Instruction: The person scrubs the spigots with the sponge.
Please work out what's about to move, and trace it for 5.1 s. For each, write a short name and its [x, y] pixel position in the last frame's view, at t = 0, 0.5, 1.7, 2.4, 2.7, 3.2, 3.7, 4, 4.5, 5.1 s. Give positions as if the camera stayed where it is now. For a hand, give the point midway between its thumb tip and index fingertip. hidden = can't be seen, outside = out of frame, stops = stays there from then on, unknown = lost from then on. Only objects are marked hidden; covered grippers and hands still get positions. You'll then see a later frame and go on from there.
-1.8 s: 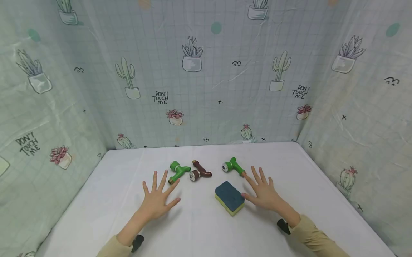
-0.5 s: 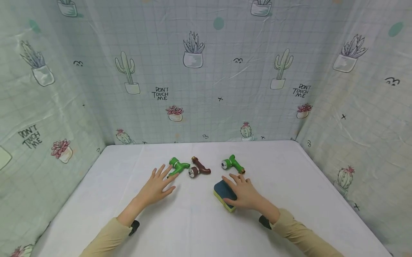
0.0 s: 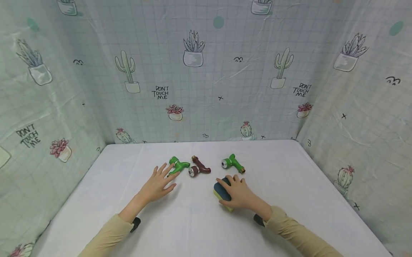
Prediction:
blue and yellow sponge: [224, 193] [224, 191] [234, 187] [235, 188] [235, 189] [235, 191] [235, 190] [233, 189] [224, 182] [221, 178]
green spigot: [178, 166] [178, 166] [178, 166] [182, 165] [182, 165] [180, 162] [176, 166] [179, 168] [197, 177] [203, 187]
left hand: [176, 179] [174, 177] [176, 170] [181, 168] [180, 168] [178, 167] [178, 166] [180, 164] [193, 175] [199, 173]
right hand: [216, 191] [220, 191] [234, 186] [234, 188] [234, 189] [233, 190] [233, 190] [230, 189] [221, 182] [217, 179]

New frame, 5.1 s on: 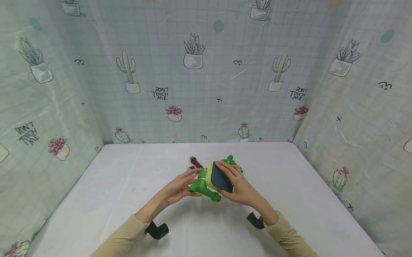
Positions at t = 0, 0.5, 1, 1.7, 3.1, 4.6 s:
blue and yellow sponge: [220, 178] [217, 177] [214, 184] [223, 176] [215, 180] [221, 169]
green spigot: [202, 186] [204, 193] [199, 178] [203, 178] [199, 179] [199, 173]
left hand: [198, 173] [199, 179] [196, 170] [194, 170] [196, 169] [192, 165]
right hand: [216, 178] [212, 179] [210, 187] [219, 179] [212, 183] [217, 174]

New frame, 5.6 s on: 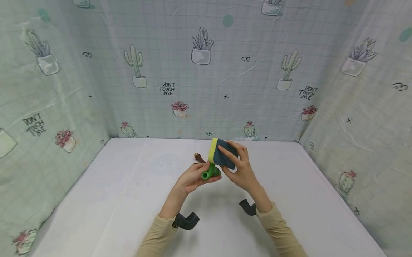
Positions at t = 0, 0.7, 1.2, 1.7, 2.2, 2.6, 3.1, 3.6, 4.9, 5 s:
blue and yellow sponge: [223, 154] [223, 155] [222, 151] [222, 150] [217, 156] [221, 153] [227, 152] [222, 153] [219, 163] [219, 163]
green spigot: [211, 172] [212, 170] [207, 163] [207, 155] [204, 151] [206, 160] [208, 160] [204, 158] [200, 155] [200, 156]
left hand: [212, 163] [210, 153] [208, 150] [206, 151] [204, 147] [202, 148] [201, 151] stops
right hand: [220, 157] [219, 159] [219, 154] [218, 152] [213, 159] [217, 156] [222, 154] [217, 156] [214, 167] [214, 166]

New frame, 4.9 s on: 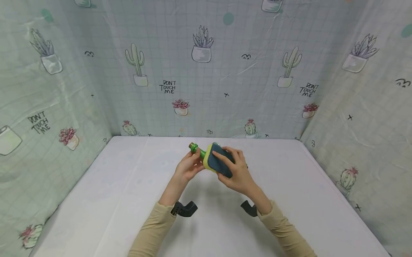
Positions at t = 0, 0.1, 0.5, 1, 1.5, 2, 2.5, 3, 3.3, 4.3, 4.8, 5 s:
blue and yellow sponge: [219, 160] [219, 160] [225, 154] [229, 151] [228, 156] [229, 158] [229, 157] [226, 163] [227, 164] [230, 152] [228, 156] [226, 159]
green spigot: [201, 153] [201, 153] [206, 159] [207, 159] [206, 157] [207, 159] [208, 160] [206, 152] [205, 153] [216, 173] [215, 169] [213, 166]
left hand: [199, 149] [199, 149] [200, 152] [201, 152] [205, 157] [205, 158] [201, 152] [197, 150] [196, 150] [215, 170] [213, 163] [210, 156]
right hand: [214, 163] [214, 163] [220, 158] [225, 155] [225, 159] [225, 162] [225, 160] [222, 166] [223, 169] [226, 154] [224, 158] [222, 162]

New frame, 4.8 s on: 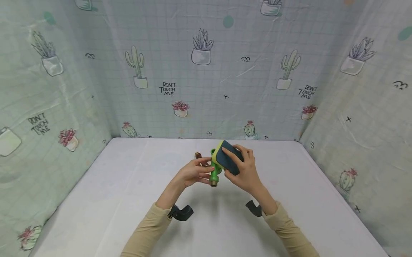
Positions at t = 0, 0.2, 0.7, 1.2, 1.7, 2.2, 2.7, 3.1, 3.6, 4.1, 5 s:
blue and yellow sponge: [227, 157] [226, 160] [223, 168] [223, 171] [228, 164] [225, 167] [223, 167] [222, 167] [221, 170] [226, 167] [229, 158]
green spigot: [214, 171] [213, 167] [206, 159] [202, 157] [203, 155] [201, 154] [202, 153] [205, 154] [204, 154] [205, 155] [213, 164]
left hand: [213, 164] [210, 158] [204, 155] [195, 152] [197, 151] [198, 153] [199, 155] [202, 157] [203, 158] [204, 158] [211, 161]
right hand: [223, 159] [222, 163] [218, 173] [218, 175] [223, 167] [220, 171] [218, 170] [218, 173] [214, 177] [219, 172] [223, 163]

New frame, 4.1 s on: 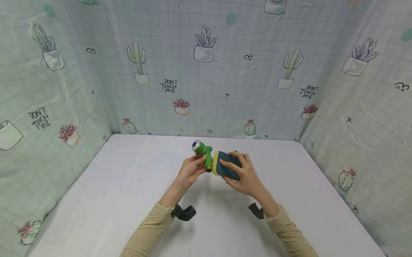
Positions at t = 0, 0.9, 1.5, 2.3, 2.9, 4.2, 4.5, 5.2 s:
blue and yellow sponge: [227, 166] [230, 156] [232, 156] [232, 160] [230, 157] [233, 159] [234, 158] [233, 163]
green spigot: [205, 153] [213, 162] [211, 160] [211, 159] [210, 160] [212, 158] [213, 156] [212, 167]
left hand: [204, 156] [211, 159] [212, 162] [212, 161] [210, 160] [210, 157] [212, 157] [213, 162]
right hand: [220, 170] [224, 161] [224, 164] [225, 165] [222, 164] [226, 167] [228, 166] [226, 172]

